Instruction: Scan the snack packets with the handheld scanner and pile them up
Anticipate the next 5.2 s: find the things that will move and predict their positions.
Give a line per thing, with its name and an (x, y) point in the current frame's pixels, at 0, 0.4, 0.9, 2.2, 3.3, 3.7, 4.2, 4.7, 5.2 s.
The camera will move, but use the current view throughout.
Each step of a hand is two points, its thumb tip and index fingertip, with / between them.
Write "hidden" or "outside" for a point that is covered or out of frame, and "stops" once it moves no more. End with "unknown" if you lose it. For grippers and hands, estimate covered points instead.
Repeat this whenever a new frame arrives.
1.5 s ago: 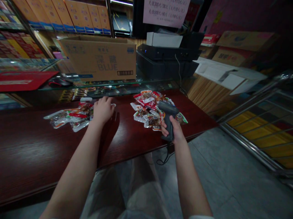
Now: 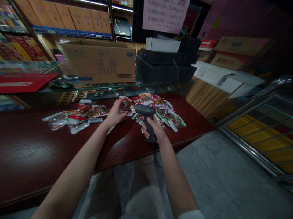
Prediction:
dark gray handheld barcode scanner: (148, 120) (146, 121) (152, 122) (162, 124) (168, 122) (172, 123) (169, 123) (157, 121) (146, 121)
clear brown snack packet with white edge: (127, 106) (128, 108) (123, 110) (103, 108) hidden hidden hidden hidden hidden
clear snack packet with orange trim: hidden hidden hidden (130, 110) (109, 108) (102, 110) stops
clear snack packet with green strip: hidden hidden (140, 118) (140, 118) (140, 118) (140, 118) (140, 118) (128, 104) (129, 106)
left hand: (128, 112)/(127, 98) (128, 115)/(130, 101) (122, 113)/(124, 104) (135, 114)/(132, 109) (113, 109)/(111, 99) (118, 115)/(108, 113) (140, 121)/(135, 117) (130, 108)/(128, 99) (131, 113)/(131, 101)
right hand: (147, 118)/(143, 118) (144, 119)/(143, 122) (152, 120)/(147, 120) (160, 122)/(157, 121) (166, 122)/(162, 120) (170, 122)/(166, 121) (168, 123)/(164, 121) (153, 122)/(151, 119) (140, 123)/(140, 122)

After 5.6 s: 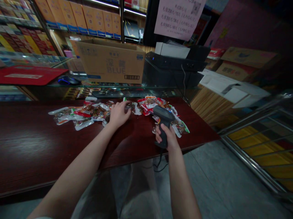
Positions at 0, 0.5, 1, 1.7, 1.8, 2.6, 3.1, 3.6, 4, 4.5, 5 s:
dark gray handheld barcode scanner: (163, 123) (174, 125) (173, 125) (169, 126) (168, 127) (167, 127) (167, 127) (168, 126) (168, 127) (166, 126) (156, 122)
clear snack packet with green strip: (131, 107) (110, 113) (109, 116) stops
orange and white snack packet: hidden hidden hidden (146, 105) (145, 110) (127, 109) (111, 111) (109, 116) stops
left hand: (130, 109)/(130, 104) (126, 115)/(121, 113) (150, 108)/(144, 102) (149, 112)/(144, 104) (146, 118)/(142, 110) (130, 115)/(126, 102) (125, 117)/(119, 115) (143, 111)/(138, 102) (138, 112)/(136, 106) (137, 112)/(134, 102) (135, 115)/(132, 109)
right hand: (161, 124)/(157, 121) (173, 124)/(170, 124) (171, 123)/(167, 122) (168, 125)/(163, 123) (167, 127)/(161, 124) (165, 127)/(161, 125) (166, 127)/(161, 125) (167, 125)/(162, 124) (167, 125)/(163, 124) (165, 126)/(160, 124) (154, 122)/(150, 121)

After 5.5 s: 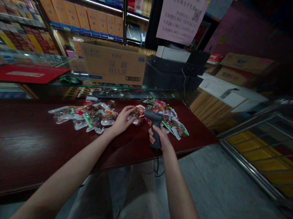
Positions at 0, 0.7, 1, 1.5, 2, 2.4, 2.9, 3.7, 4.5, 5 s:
dark gray handheld barcode scanner: (155, 126) (154, 127) (154, 127) (160, 124) (161, 124) (161, 124) (159, 125) (153, 128) (161, 124) (160, 124)
clear packet of reddish-brown snack: (137, 113) (137, 115) (137, 114) (104, 107) hidden hidden hidden hidden hidden hidden
large red snack packet: hidden hidden hidden (143, 119) (143, 119) (143, 119) (138, 108) (137, 111) (104, 105) (102, 106)
left hand: (135, 117)/(137, 109) (136, 119)/(140, 110) (137, 120)/(139, 109) (115, 111)/(114, 104) (120, 114)/(114, 113) (139, 124)/(139, 112) (133, 115)/(133, 102) (134, 118)/(134, 101) (110, 108)/(109, 98) (120, 113)/(113, 108)
right hand: (153, 126)/(149, 124) (151, 127)/(149, 126) (151, 128)/(150, 128) (158, 125)/(157, 126) (159, 124)/(157, 122) (159, 124)/(157, 123) (156, 126)/(153, 123) (150, 130)/(148, 129) (159, 125)/(155, 123) (158, 125)/(154, 122)

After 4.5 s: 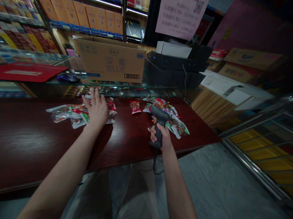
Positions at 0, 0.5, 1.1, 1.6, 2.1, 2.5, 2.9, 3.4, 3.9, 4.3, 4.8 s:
dark gray handheld barcode scanner: (159, 123) (158, 123) (160, 121) (155, 125) (154, 125) (154, 125) (154, 125) (165, 121) (168, 122) (178, 128) (178, 127)
small red snack packet: (135, 107) (135, 107) (135, 110) (133, 112) (134, 112) (134, 113) (134, 113) (105, 104) (119, 108) stops
left hand: (107, 106)/(106, 96) (118, 112)/(111, 106) (133, 116)/(129, 113) (128, 117)/(129, 110) (130, 118)/(130, 111) (131, 119)/(129, 113) (131, 119)/(130, 112) (106, 106)/(105, 101) (119, 114)/(112, 110) (145, 123)/(143, 119) (156, 110)/(150, 106)
right hand: (157, 124)/(153, 121) (156, 123)/(153, 121) (157, 122)/(154, 120) (152, 123)/(150, 122) (150, 125)/(147, 123) (150, 125)/(148, 125) (150, 125)/(148, 123) (163, 121)/(160, 122) (167, 123)/(163, 121) (177, 127)/(173, 125) (177, 127)/(173, 125)

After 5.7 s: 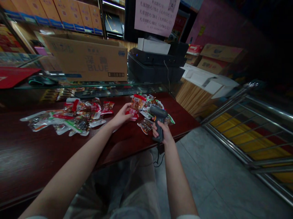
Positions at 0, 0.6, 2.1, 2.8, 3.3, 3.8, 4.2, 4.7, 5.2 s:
dark gray handheld barcode scanner: (159, 120) (152, 122) (152, 121) (155, 121) (143, 125) (139, 125) (138, 125) (142, 124) (144, 123)
red-edged snack packet: (136, 106) (135, 109) (80, 109) (86, 113) (86, 113) (86, 113) (86, 113) hidden hidden
brown snack packet with white and orange edges: (146, 126) (146, 126) (146, 126) (134, 119) (120, 110) (121, 110) (122, 111) (76, 101) (88, 109)
left hand: (136, 115)/(134, 106) (136, 116)/(134, 109) (102, 108)/(102, 102) (136, 122)/(137, 116) (119, 106)/(121, 103) (122, 107)/(124, 105) (123, 108)/(126, 107) (101, 106)/(95, 95) (111, 112)/(108, 107)
right hand: (157, 121)/(153, 119) (149, 122)/(147, 119) (149, 120)/(146, 120) (154, 119)/(150, 120) (142, 125)/(138, 124) (136, 126)/(135, 126) (133, 127)/(135, 126) (140, 123)/(138, 124) (141, 123)/(139, 124)

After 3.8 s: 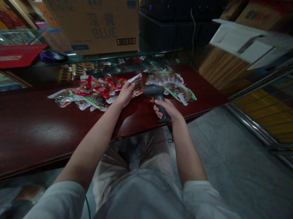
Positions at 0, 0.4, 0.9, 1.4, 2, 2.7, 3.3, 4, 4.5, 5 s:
dark gray handheld barcode scanner: (157, 100) (156, 100) (161, 99) (163, 98) (172, 94) (181, 93) (179, 94) (174, 96) (158, 104) (156, 105)
brown snack packet with white and orange edges: (136, 85) (136, 86) (89, 75) (102, 84) (103, 84) (103, 84) (103, 84) (103, 84) hidden hidden
clear packet of amber snack: hidden hidden hidden hidden hidden (154, 81) (154, 81) (144, 88) (139, 91) (137, 93)
left hand: (137, 81)/(139, 79) (138, 83)/(140, 81) (115, 80)/(106, 68) (125, 88)/(122, 83) (138, 91)/(138, 83) (154, 92)/(153, 88) (152, 90)/(153, 88) (143, 94)/(143, 86) (136, 91)/(139, 84) (135, 93)/(140, 84)
right hand: (154, 100)/(152, 102) (151, 101)/(152, 102) (158, 98)/(155, 100) (160, 97)/(156, 99) (170, 92)/(165, 95) (184, 88)/(176, 92) (181, 90)/(172, 94) (175, 94)/(166, 97) (154, 104)/(152, 105) (151, 106)/(150, 107)

